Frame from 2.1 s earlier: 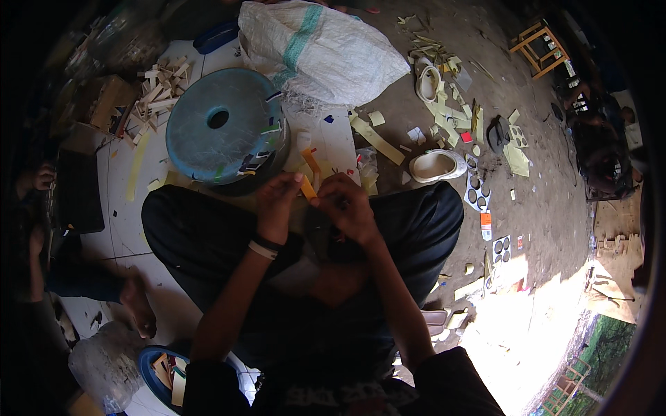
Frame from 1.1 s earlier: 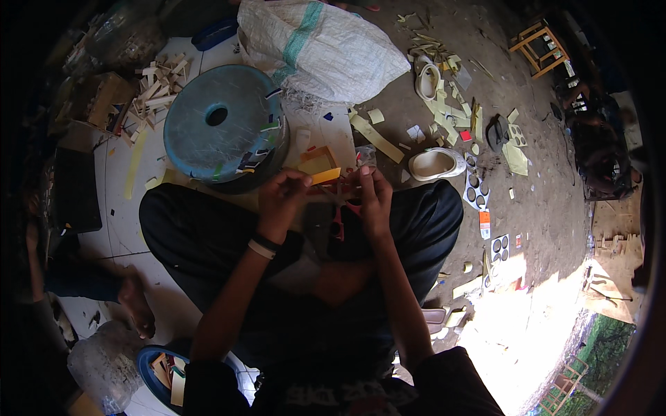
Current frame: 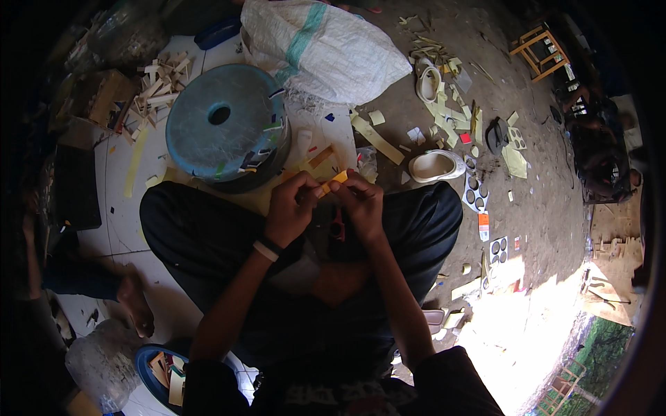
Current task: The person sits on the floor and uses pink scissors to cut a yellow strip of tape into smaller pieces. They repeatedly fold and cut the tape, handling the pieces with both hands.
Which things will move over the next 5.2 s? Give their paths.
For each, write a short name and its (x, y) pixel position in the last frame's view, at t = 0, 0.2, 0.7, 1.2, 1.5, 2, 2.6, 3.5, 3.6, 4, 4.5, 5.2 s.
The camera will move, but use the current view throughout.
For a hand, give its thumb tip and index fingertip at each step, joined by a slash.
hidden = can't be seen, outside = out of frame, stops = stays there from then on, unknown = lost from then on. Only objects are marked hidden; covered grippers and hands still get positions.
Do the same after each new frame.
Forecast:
yellow U-shaped wooden frame with lettering: (332, 172) (330, 171) (335, 169) (336, 173) (351, 167) (340, 171) (356, 169) (340, 163) (341, 164) (345, 164) (342, 187) (323, 207)
left hand: (321, 191)/(316, 193) (324, 191)/(320, 194) (325, 193)/(325, 191) (325, 193)/(327, 193) (322, 194)/(325, 191) (325, 190)/(328, 186) (318, 190)/(319, 186) (325, 193)/(326, 189) (326, 193)/(327, 189) (329, 194)/(330, 189) (309, 180)/(313, 168) (320, 191)/(328, 176)
right hand: (334, 185)/(333, 187) (337, 185)/(335, 189) (336, 185)/(337, 184) (336, 185)/(337, 183) (334, 189)/(333, 186) (340, 182)/(339, 184) (333, 192)/(335, 186) (342, 181)/(338, 182) (340, 182)/(333, 181) (343, 181)/(334, 180) (344, 188)/(340, 194) (352, 184)/(342, 194)

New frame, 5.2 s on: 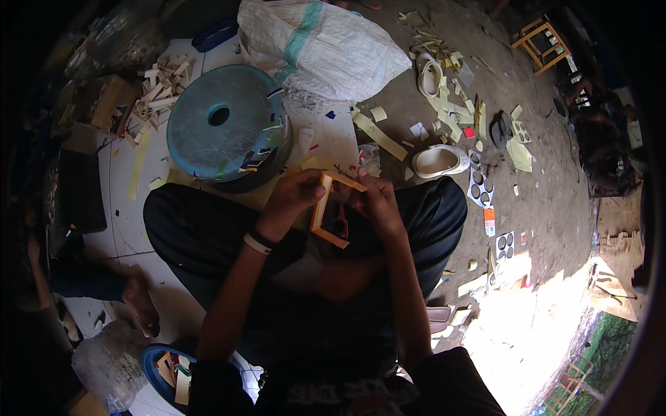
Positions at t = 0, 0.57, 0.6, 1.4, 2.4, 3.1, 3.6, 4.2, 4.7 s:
yellow U-shaped wooden frame with lettering: (325, 205) (302, 182) (302, 183) (315, 192) (317, 199) (316, 201) (312, 198) (310, 202) (316, 202)
pink-handled scissors: (341, 220) (340, 199) (340, 198) (344, 191) (346, 197) (342, 197) (340, 191) (341, 193) (355, 181)
left hand: (322, 189)/(329, 174) (294, 164)/(295, 154) (294, 164)/(294, 153) (306, 170)/(316, 166) (308, 170)/(314, 177) stops
right hand: (353, 181)/(344, 191) (340, 216)/(350, 200) (340, 214)/(351, 198) (337, 211)/(344, 182) (339, 218)/(338, 185) (338, 217)/(336, 187) (341, 215)/(334, 192) (336, 220)/(337, 189) (342, 205)/(347, 173)

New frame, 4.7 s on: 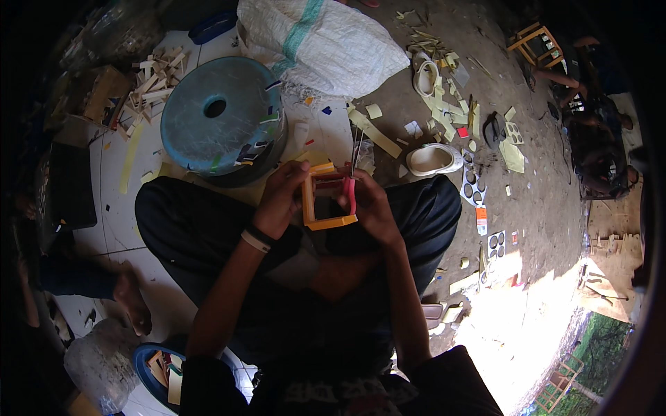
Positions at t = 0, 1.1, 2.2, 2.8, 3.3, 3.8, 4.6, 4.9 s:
yellow U-shaped wooden frame with lettering: (311, 198) (330, 177) (289, 183) (292, 181) (299, 181) (305, 184) (268, 169) (273, 170)
pink-handled scissors: (352, 177) (379, 168) (343, 189) (323, 201) (326, 199) (325, 200) (346, 183) (344, 177)
left hand: (304, 165)/(308, 170) (320, 190)/(320, 166) (299, 165)/(298, 164) (305, 171)/(299, 173) (308, 172)/(300, 174) (310, 175)/(300, 173) (305, 170)/(307, 170) (313, 174)/(314, 175)
right hand: (337, 201)/(343, 168) (359, 178)/(369, 159) (329, 202)/(329, 180) (315, 228)/(314, 199) (317, 224)/(315, 201) (317, 225)/(317, 204) (325, 199)/(336, 180) (341, 172)/(350, 161)

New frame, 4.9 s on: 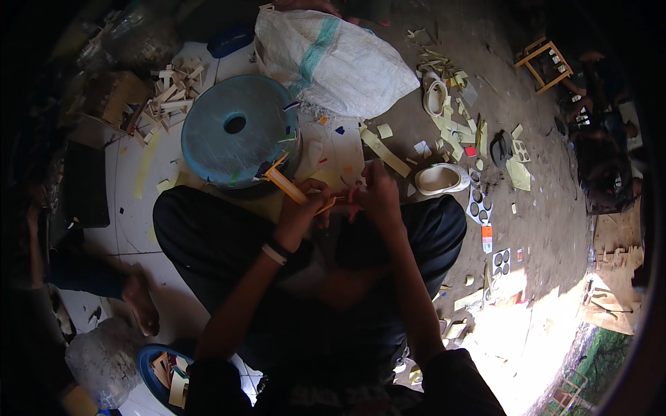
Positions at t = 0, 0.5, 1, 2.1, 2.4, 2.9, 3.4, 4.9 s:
yellow U-shaped wooden frame with lettering: (288, 186) (294, 185) (319, 191) (333, 179) (321, 196) (341, 225) (364, 208) (308, 191)
left hand: (326, 191)/(327, 192) (328, 192)/(331, 194) (336, 207)/(340, 206) (325, 188)/(335, 190) (319, 185)/(328, 184) (346, 211)/(353, 211) (345, 210)/(343, 195) (325, 192)/(324, 188)
right hand: (352, 190)/(361, 180) (341, 201)/(340, 187) (337, 237)/(340, 230) (354, 198)/(350, 195) (349, 211)/(343, 196) (357, 193)/(357, 185) (363, 189)/(359, 186) (338, 201)/(336, 199)

